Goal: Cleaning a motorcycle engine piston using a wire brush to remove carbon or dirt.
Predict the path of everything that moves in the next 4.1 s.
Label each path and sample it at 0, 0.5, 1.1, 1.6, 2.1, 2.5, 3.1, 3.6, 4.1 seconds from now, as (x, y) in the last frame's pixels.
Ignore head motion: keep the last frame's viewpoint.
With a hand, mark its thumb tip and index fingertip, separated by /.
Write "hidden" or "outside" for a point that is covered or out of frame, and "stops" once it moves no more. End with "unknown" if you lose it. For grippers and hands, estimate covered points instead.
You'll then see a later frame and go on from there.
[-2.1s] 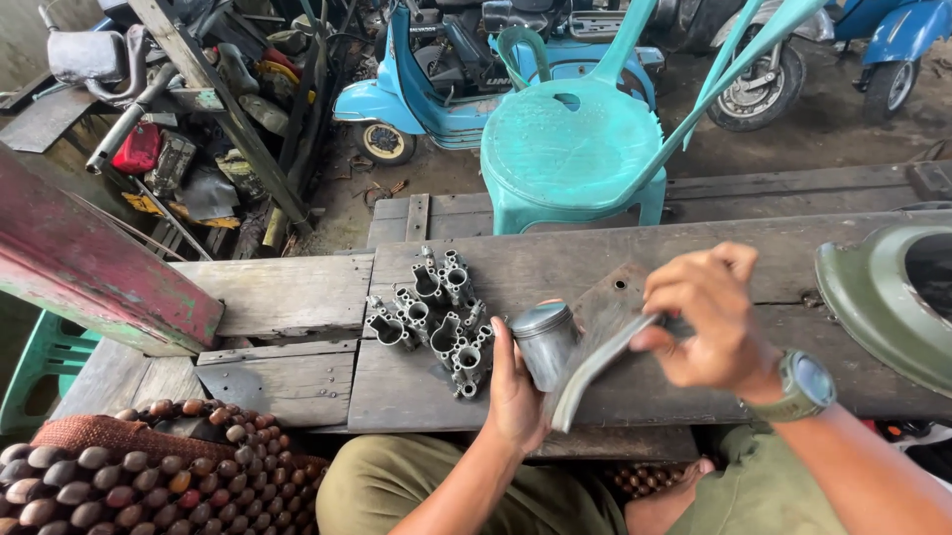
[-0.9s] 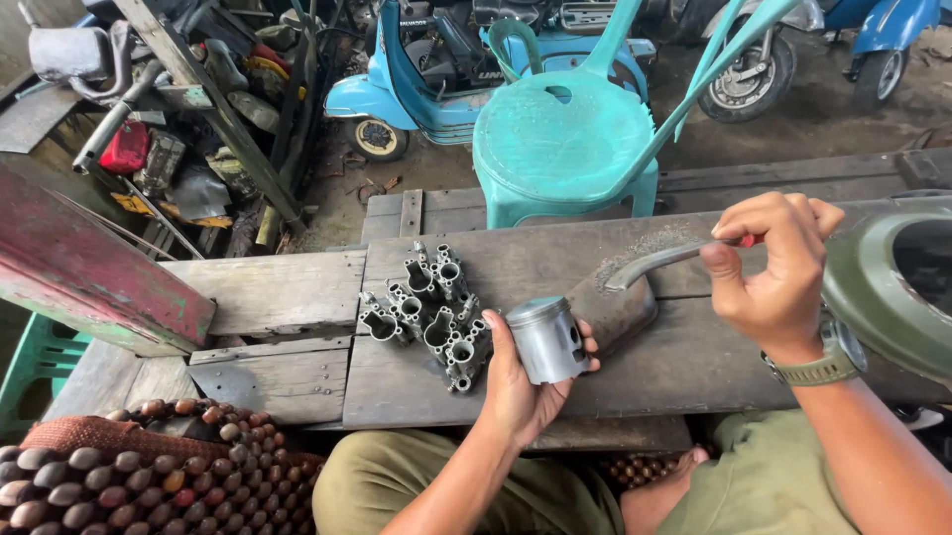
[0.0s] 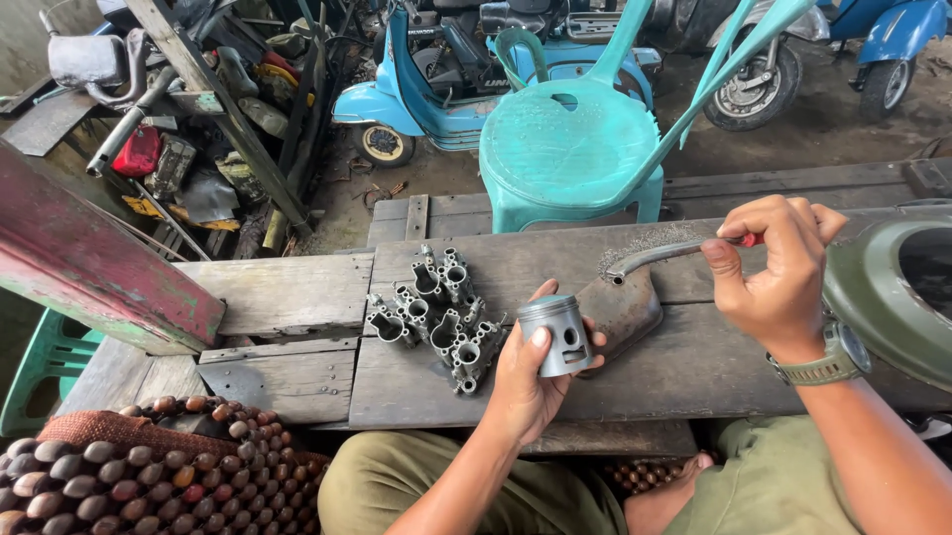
silver engine piston: (555, 336) (556, 357) (560, 353) (554, 354) (548, 355) (551, 355) (548, 357) (551, 348) (567, 363)
wire brush with red handle: (672, 250) (665, 258) (661, 269) (656, 271) (659, 272) (656, 272) (657, 273) (654, 279) (685, 325)
left hand: (546, 332)/(556, 284) (537, 349)/(564, 319) (532, 338)/(566, 300) (521, 331)/(578, 295) (506, 329)/(576, 296) (514, 333)/(576, 294) (510, 326)/(567, 309) (520, 324)/(566, 292) (527, 343)/(569, 312)
right hand: (708, 238)/(730, 243) (700, 247)/(723, 247) (699, 258)/(721, 252) (694, 258)/(717, 255) (697, 259)/(719, 256) (695, 260)/(717, 255) (696, 261)/(718, 257) (689, 266)/(712, 261) (735, 316)/(748, 319)

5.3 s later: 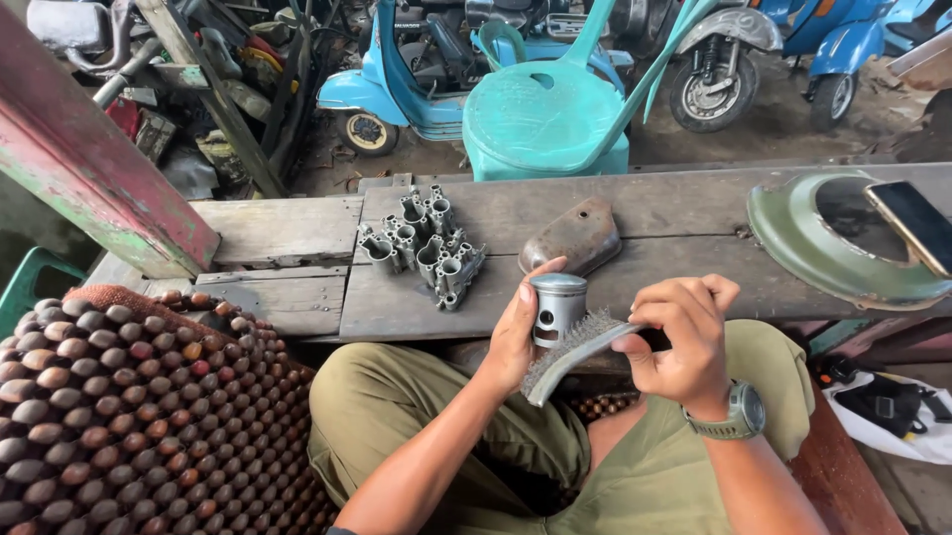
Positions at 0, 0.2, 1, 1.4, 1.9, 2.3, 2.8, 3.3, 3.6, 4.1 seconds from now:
silver engine piston: (558, 309) (560, 313) (560, 316) (558, 315) (542, 332) (541, 334) (550, 322) (555, 322) stops
wire brush with red handle: (593, 343) (620, 308) (616, 333) (622, 324) (662, 330) (663, 325) (651, 318) (636, 329) (643, 322) (602, 352)
left hand: (525, 293)/(561, 264) (530, 290)/(566, 261) (533, 305)/(563, 264) (536, 305)/(565, 269) (508, 300)/(568, 297) (510, 312)/(569, 300) (534, 308)/(570, 277) (521, 309)/(574, 276) (535, 313)/(566, 272) (540, 317)/(565, 272)
right hand: (614, 340)/(636, 325) (646, 309)/(667, 299) (643, 333)/(664, 316) (656, 324)/(680, 313) (706, 325)/(716, 310) (704, 319)/(711, 308) (692, 312)/(706, 305) (675, 323)/(693, 313) (683, 316)/(701, 306) (630, 346)/(648, 329)

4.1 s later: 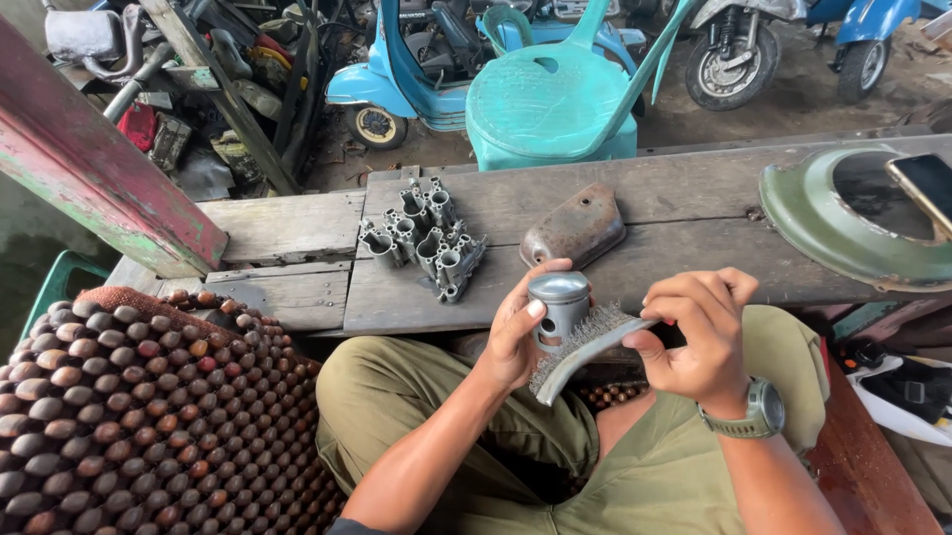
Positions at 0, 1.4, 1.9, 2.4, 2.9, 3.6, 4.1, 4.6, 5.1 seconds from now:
wire brush with red handle: (598, 343) (631, 310) (695, 302) (634, 305) (607, 336) (667, 296) (626, 323) (633, 313) (613, 338)
left hand: (537, 308)/(564, 262) (524, 302)/(561, 273) (513, 284)/(560, 264) (514, 290)/(564, 267) (525, 285)/(574, 267) (535, 286)/(566, 266) (541, 296)/(571, 266) (536, 296)/(565, 265) (532, 294)/(563, 268)
right hand: (626, 337)/(647, 319) (668, 299)/(692, 295) (746, 299)/(758, 293) (663, 300)/(686, 293) (634, 330)/(656, 317) (708, 289)/(721, 290) (652, 316)/(674, 308) (660, 310)/(681, 301) (636, 332)/(655, 317)

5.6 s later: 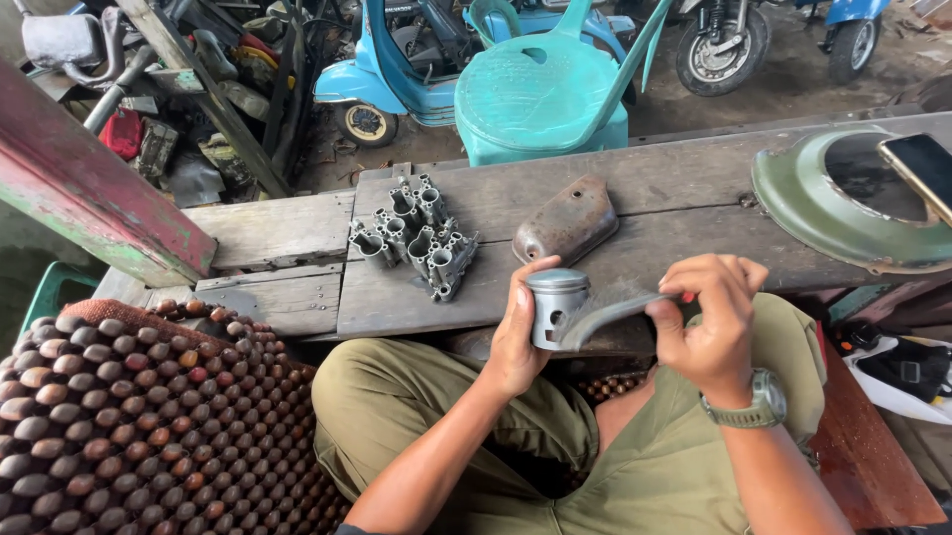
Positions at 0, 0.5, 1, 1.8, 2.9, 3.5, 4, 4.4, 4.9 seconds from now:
wire brush with red handle: (616, 309) (625, 304) (611, 326) (619, 313) (677, 279) (635, 293) (641, 287) (640, 287) (618, 302)
right hand: (646, 304)/(668, 295) (647, 299)/(672, 291) (635, 320)/(654, 307) (646, 310)/(666, 298) (714, 273)/(720, 278) (672, 287)/(683, 288) (674, 276)/(689, 288) (671, 277)/(686, 287) (650, 292)/(664, 292)

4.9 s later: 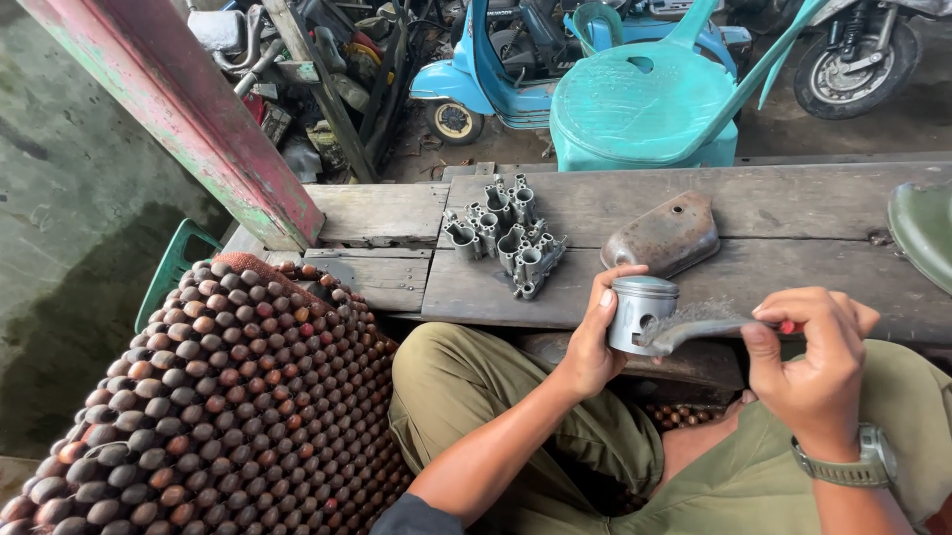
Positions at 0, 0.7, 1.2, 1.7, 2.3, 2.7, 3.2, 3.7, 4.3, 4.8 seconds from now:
wire brush with red handle: (711, 325) (699, 342) (714, 325) (701, 344) (698, 349) (714, 329) (695, 343) (717, 319) (716, 320) (701, 335)
right hand: (750, 320)/(766, 322) (740, 337)/(752, 333) (759, 318)/(774, 321) (746, 340)/(757, 330) (746, 347)/(758, 334) (760, 324)/(771, 319) (731, 338)/(750, 331) (752, 315)/(772, 316) (753, 316)/(773, 319) (735, 333)/(756, 327)

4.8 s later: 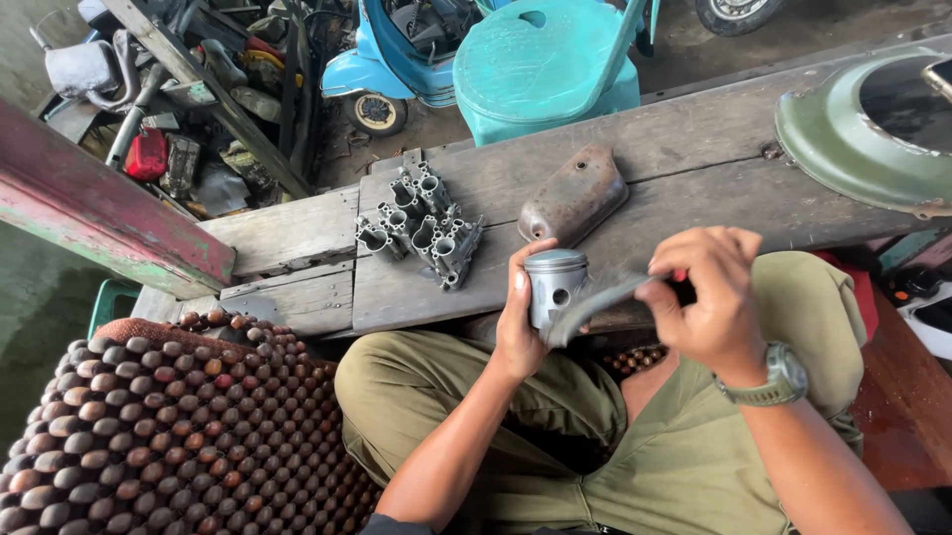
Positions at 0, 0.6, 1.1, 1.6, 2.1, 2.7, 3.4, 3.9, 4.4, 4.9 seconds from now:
wire brush with red handle: (607, 296) (602, 316) (601, 330) (614, 298) (605, 326) (603, 333) (623, 292) (599, 341) (599, 336) (618, 293)
right hand: (634, 289)/(658, 275) (633, 309)/(655, 289) (625, 328)/(648, 299) (646, 296)/(666, 274) (631, 319)/(652, 294) (635, 322)/(650, 300) (657, 285)/(674, 274) (630, 331)/(646, 306) (636, 325)/(650, 307) (653, 280)/(666, 275)

